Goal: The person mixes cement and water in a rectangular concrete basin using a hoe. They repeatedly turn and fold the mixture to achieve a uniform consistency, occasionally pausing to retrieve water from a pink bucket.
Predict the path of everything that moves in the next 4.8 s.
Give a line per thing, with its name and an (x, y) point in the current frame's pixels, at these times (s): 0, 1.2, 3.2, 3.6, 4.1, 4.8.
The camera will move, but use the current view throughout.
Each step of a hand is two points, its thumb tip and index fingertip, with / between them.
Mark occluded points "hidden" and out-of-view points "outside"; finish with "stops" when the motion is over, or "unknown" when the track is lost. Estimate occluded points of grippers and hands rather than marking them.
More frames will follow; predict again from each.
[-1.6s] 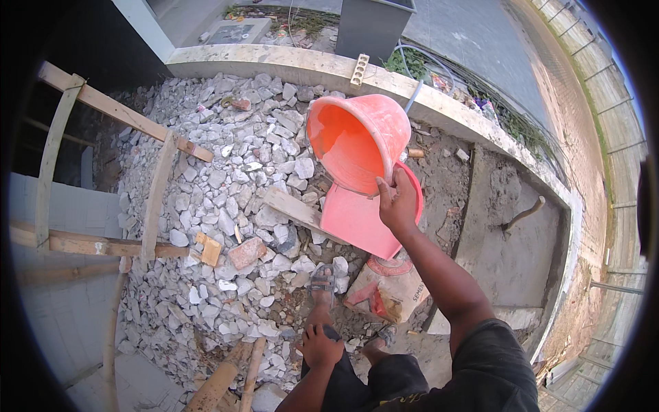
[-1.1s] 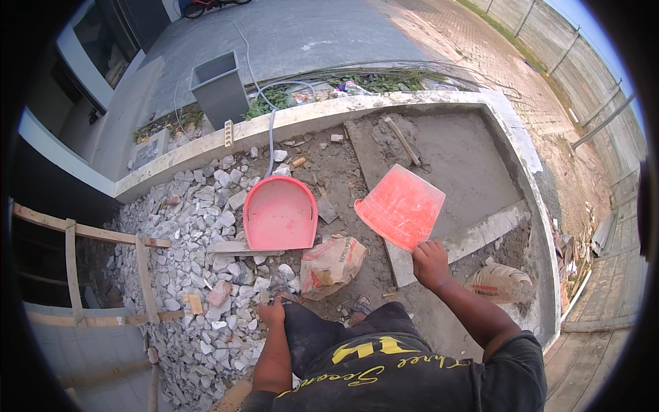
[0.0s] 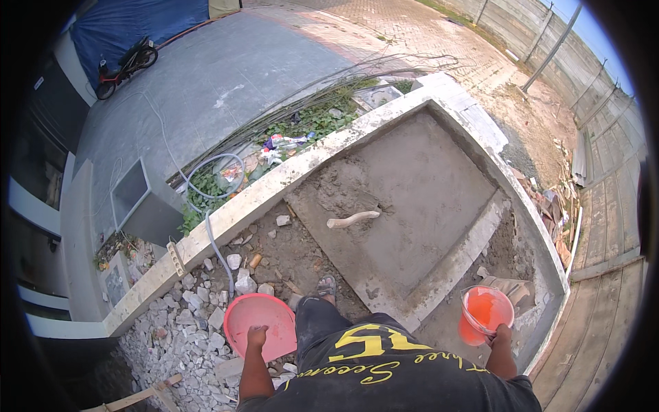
orange-pink plastic bucket: (486, 314) (351, 268) (358, 255) stops
wooden-handled hoe: (355, 218) (355, 218) (361, 159) (343, 149) (359, 156) (350, 159)
left hand: (267, 327)/(262, 328) (309, 104)/(316, 100) (322, 122)/(320, 122) (301, 95)/(303, 97) (315, 121)/(316, 120) (279, 134)/(277, 133)
right hand: (499, 327)/(498, 325) (328, 284)/(321, 290) (342, 171)/(340, 173) (337, 141)/(334, 144) (346, 171)/(345, 171) (332, 160)/(331, 164)

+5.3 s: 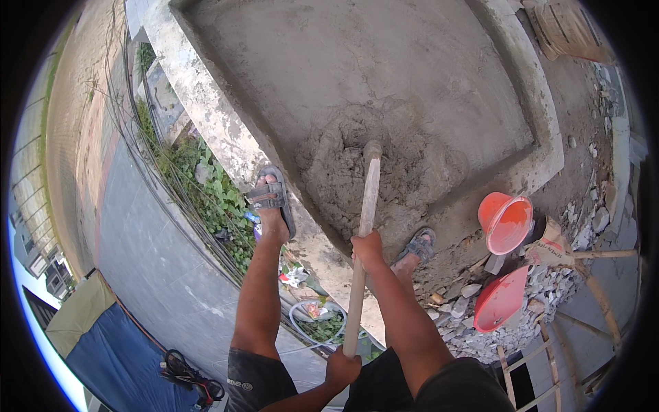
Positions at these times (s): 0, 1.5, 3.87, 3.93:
wooden-handled hoe: (364, 232) (346, 266) (387, 170) (377, 181)
left hand: (358, 355)/(349, 348) (225, 334)/(221, 325) (344, 294)/(337, 288) (338, 312)/(331, 307)
right hand: (356, 235)/(363, 233) (313, 262)/(327, 260) (387, 146)/(392, 146) (367, 170)/(372, 169)

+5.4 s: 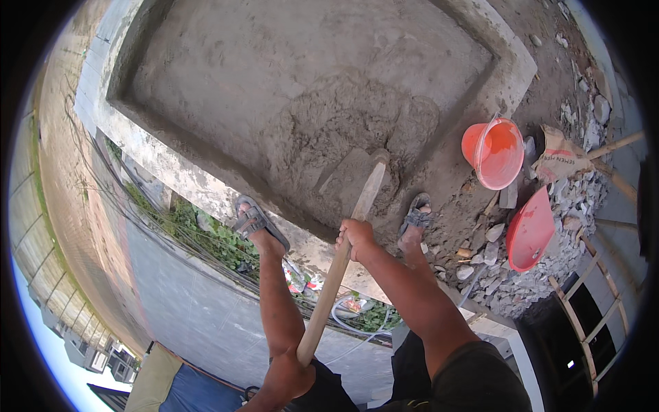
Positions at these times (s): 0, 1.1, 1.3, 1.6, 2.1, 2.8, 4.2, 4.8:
wooden-handled hoe: (349, 235) (382, 248) (382, 248) (382, 248) (382, 248) (382, 248) (382, 248) (386, 252)
left hand: (304, 367)/(294, 357) (357, 280)/(342, 257) (437, 262)/(433, 223) (524, 289)/(531, 248) (522, 308)/(526, 268) unknown
right hand: (341, 225)/(344, 228) (445, 316)/(459, 300) (496, 357)/(499, 343) (543, 405)/(540, 376) outside/(510, 405) outside outside (360, 361)/(359, 357)

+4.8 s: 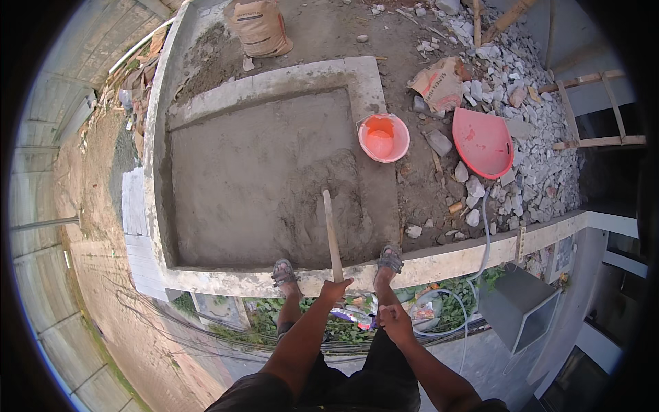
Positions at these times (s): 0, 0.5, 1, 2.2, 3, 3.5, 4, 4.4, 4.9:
wooden-handled hoe: (333, 237) (330, 252) (363, 216) (307, 260) (318, 261) (337, 207) (327, 251) (300, 252) (312, 234)
left hand: (347, 283)/(335, 288) (351, 341)/(345, 342) (370, 309)/(365, 308) (277, 357)/(275, 352) (351, 352)/(349, 352) (354, 277)/(351, 274) (348, 315)/(341, 319) (300, 346)/(294, 343) (296, 326)/(293, 318)
right hand: (377, 309)/(382, 310) (321, 247)/(328, 251) (355, 216)/(361, 215) (317, 266)/(329, 264) (325, 265)/(334, 258) (337, 198)/(346, 191) (338, 248)/(349, 240) (320, 260)/(330, 257) (311, 243)/(324, 234)

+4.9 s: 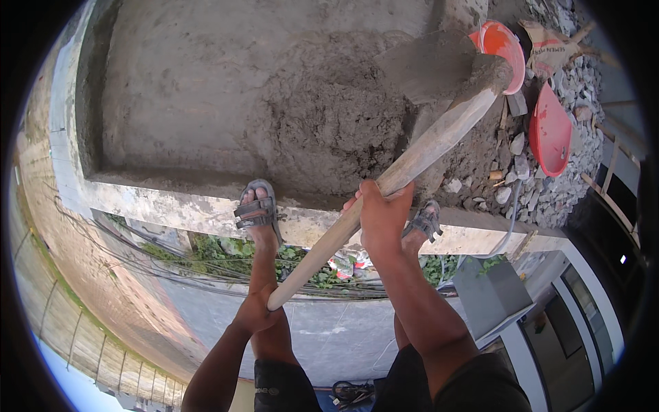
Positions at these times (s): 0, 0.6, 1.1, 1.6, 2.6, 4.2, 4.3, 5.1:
wooden-handled hoe: (396, 175) (382, 219) (354, 240) (369, 225) (358, 111) (332, 209) (336, 207) (391, 102)
left hand: (284, 308)/(278, 291) (387, 340)/(367, 337) (297, 388)/(280, 371) (245, 318)/(241, 311) (374, 263)/(365, 264) (286, 324)/(277, 312) (262, 337)/(253, 327) (352, 244)/(335, 232)
right hand: (367, 181)/(390, 168) (370, 196)/(379, 192) (347, 222)/(361, 218) (303, 244)/(312, 241) (341, 120)/(348, 114) (331, 184)/(335, 185) (317, 210)/(325, 207) (387, 71)/(387, 75)

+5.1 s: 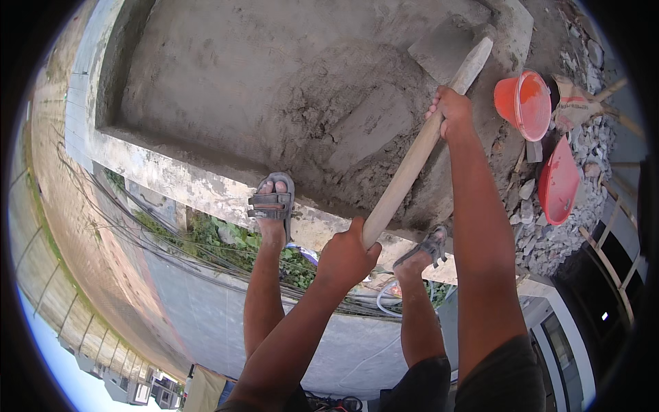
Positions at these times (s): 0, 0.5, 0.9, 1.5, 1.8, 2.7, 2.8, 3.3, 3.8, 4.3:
wooden-handled hoe: (432, 126) (384, 212) (348, 161) (272, 118) (327, 163) (312, 177) (344, 181) (423, 165) (381, 144) (402, 160)
left hand: (370, 254)/(354, 239) (380, 364)/(370, 359) (383, 292)/(373, 286) (330, 210)/(307, 207) (395, 260)/(376, 255) (393, 259)/(373, 259) (426, 274)/(408, 271) (484, 300)/(464, 289) (418, 256)/(401, 243) (436, 313)/(415, 290)
right hand: (431, 96)/(430, 100) (361, 232)/(372, 219) (347, 146)/(354, 142) (265, 125)/(280, 107) (329, 174)/(339, 149) (316, 191)/(324, 167) (350, 205)/(358, 181) (428, 217)/(431, 188) (374, 154)/(386, 141) (394, 217)/(404, 192)

